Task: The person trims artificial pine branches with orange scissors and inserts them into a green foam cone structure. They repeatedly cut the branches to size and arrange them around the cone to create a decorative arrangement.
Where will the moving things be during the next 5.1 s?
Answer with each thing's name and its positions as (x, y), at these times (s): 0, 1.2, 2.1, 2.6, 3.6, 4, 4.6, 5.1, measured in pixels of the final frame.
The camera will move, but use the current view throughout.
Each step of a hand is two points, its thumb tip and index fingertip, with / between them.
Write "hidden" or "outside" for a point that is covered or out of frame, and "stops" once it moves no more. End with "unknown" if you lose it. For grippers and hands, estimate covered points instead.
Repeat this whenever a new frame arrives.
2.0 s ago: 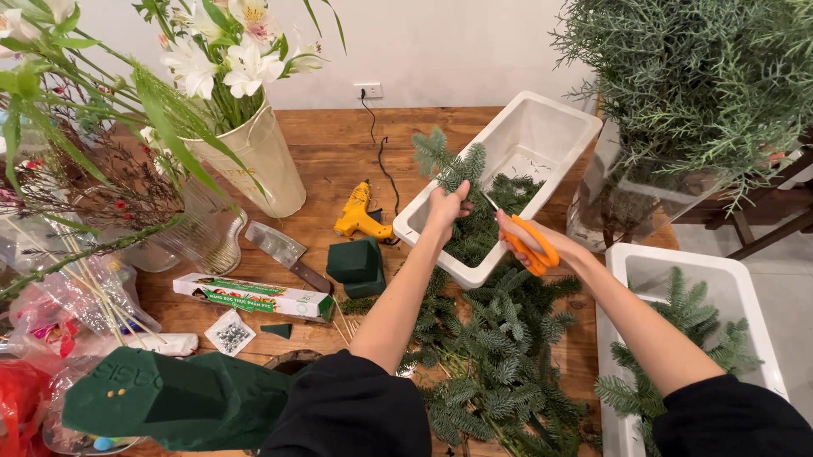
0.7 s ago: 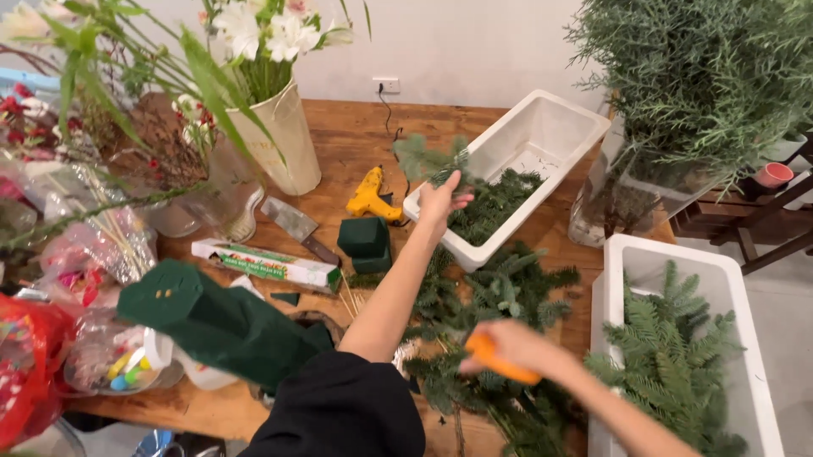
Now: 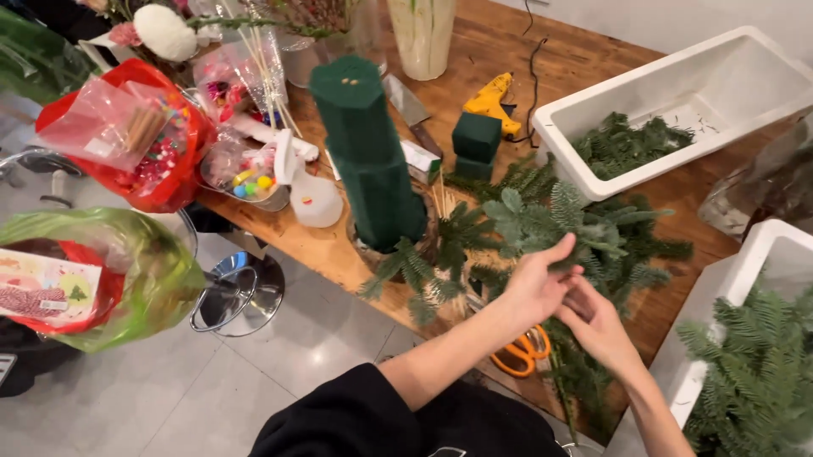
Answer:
small pine sprig: (540, 223) (333, 289) (381, 286) (357, 290) (362, 281) (360, 282) (368, 281) (367, 276)
left hand: (575, 238)/(578, 246) (335, 288)/(336, 260) (374, 274)/(372, 264) (353, 275)/(354, 265) (356, 265)/(359, 261) (354, 265)/(355, 262) (363, 259)/(362, 261) (359, 252)/(354, 257)
right hand: (555, 305)/(552, 278) (342, 266)/(338, 264) (419, 261)/(414, 257) (398, 254)/(394, 249) (316, 177)/(394, 118) (331, 177)/(380, 123) (342, 176)/(388, 126) (341, 177)/(390, 127)

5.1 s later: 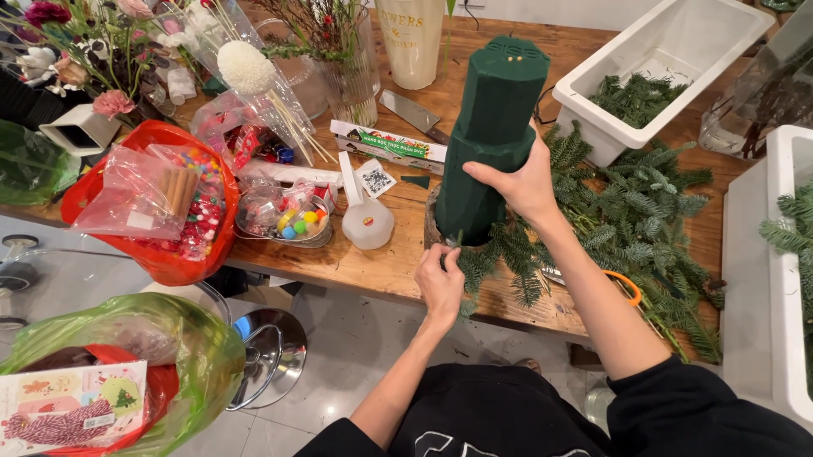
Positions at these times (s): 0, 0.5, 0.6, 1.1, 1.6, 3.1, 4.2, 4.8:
orange-handled scissors: (612, 283) (612, 283) (612, 283) (612, 283) (612, 283) (702, 297) (795, 183) (754, 72)
small pine sprig: (469, 272) (474, 269) (474, 267) (474, 260) (466, 269) (485, 249) (485, 249) hidden
forked pine branch: hidden hidden hidden hidden hidden (674, 202) (675, 104) (656, 67)
left hand: (458, 249)/(454, 256) (461, 245)/(458, 253) (459, 243)/(457, 252) (458, 234)/(457, 241) (462, 242)/(447, 240) (704, 238)/(702, 238) (684, 123)/(666, 106) (667, 84)/(646, 62)
right hand: (467, 168)/(499, 110) (467, 168)/(500, 110) (468, 168)/(500, 111) (467, 170)/(499, 114) (467, 169)/(503, 105) (686, 309)/(678, 285) (731, 183)/(714, 183) (680, 81)/(678, 105)

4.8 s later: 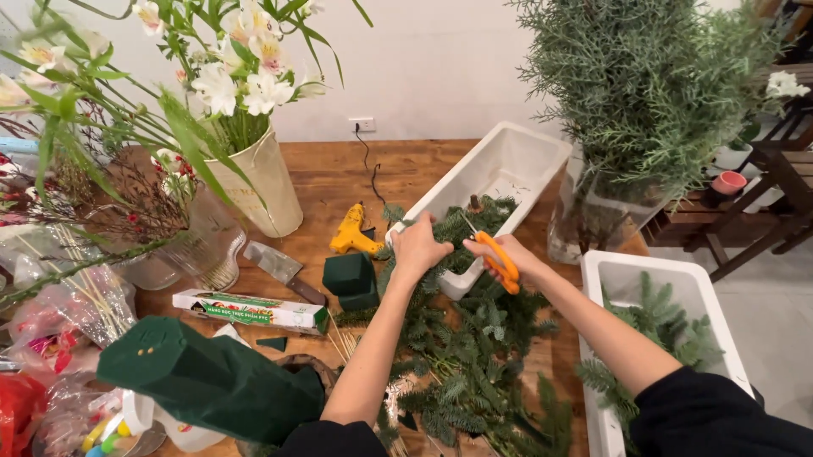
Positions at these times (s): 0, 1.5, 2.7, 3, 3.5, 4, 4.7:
orange-handled scissors: (492, 254) (516, 247) (502, 245) (505, 243) (519, 234) stops
forked pine branch: (442, 231) (451, 212) (440, 222) (441, 221) (442, 211) (444, 211) (448, 214)
left hand: (451, 248)/(436, 224) (448, 222)/(450, 204) (433, 235)/(437, 222) (435, 235)/(439, 223) (436, 218)/(436, 209) (438, 218)/(439, 210) (441, 227)/(445, 220)
right hand: (465, 241)/(479, 257) (490, 261)/(507, 246) (481, 261)/(495, 253) (483, 261)/(497, 250) (493, 231)/(496, 249) (490, 230)/(506, 244) (489, 247)/(505, 250)

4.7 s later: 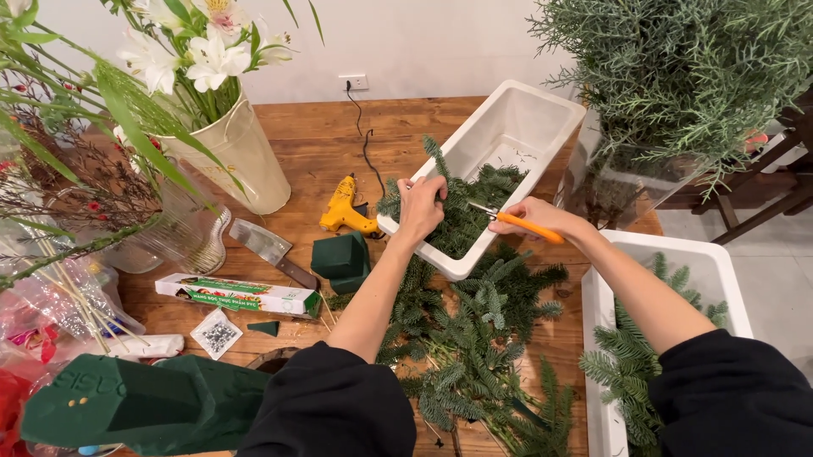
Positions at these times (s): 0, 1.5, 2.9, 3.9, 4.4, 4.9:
orange-handled scissors: (517, 222) (513, 225) (452, 444) (516, 300) (513, 277) (518, 272)
forked pine branch: (445, 193) (442, 194) (416, 315) (500, 319) (492, 259) (483, 279)
left hand: (438, 207)/(441, 200) (438, 209)/(440, 201) (399, 315)/(402, 299) (479, 304)/(487, 289) (474, 246)/(478, 235) (457, 259)/(463, 252)
right hand: (489, 232)/(506, 235) (488, 234)/(503, 229) outside/(450, 429) (506, 308)/(505, 284) (498, 251)/(497, 241) (495, 262)/(497, 251)

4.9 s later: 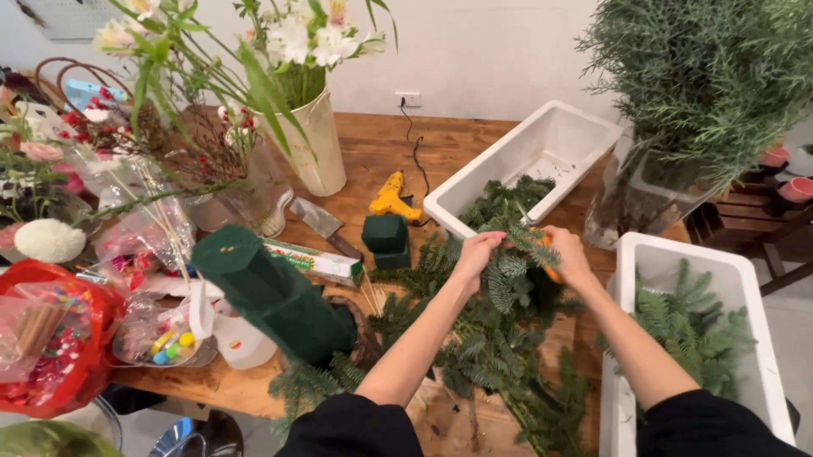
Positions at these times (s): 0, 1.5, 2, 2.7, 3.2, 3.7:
orange-handled scissors: (547, 255) (469, 424) stops
forked pine branch: (514, 258) (383, 357) (390, 342) stops
left hand: (493, 237)/(499, 233) (314, 451)/(337, 421) (224, 413)/(243, 389) (225, 371)/(240, 352) (224, 365)/(236, 351) (241, 356)/(224, 322)
right hand: (527, 249)/(529, 239) (380, 334)/(395, 316) (365, 325)/(363, 320) stops

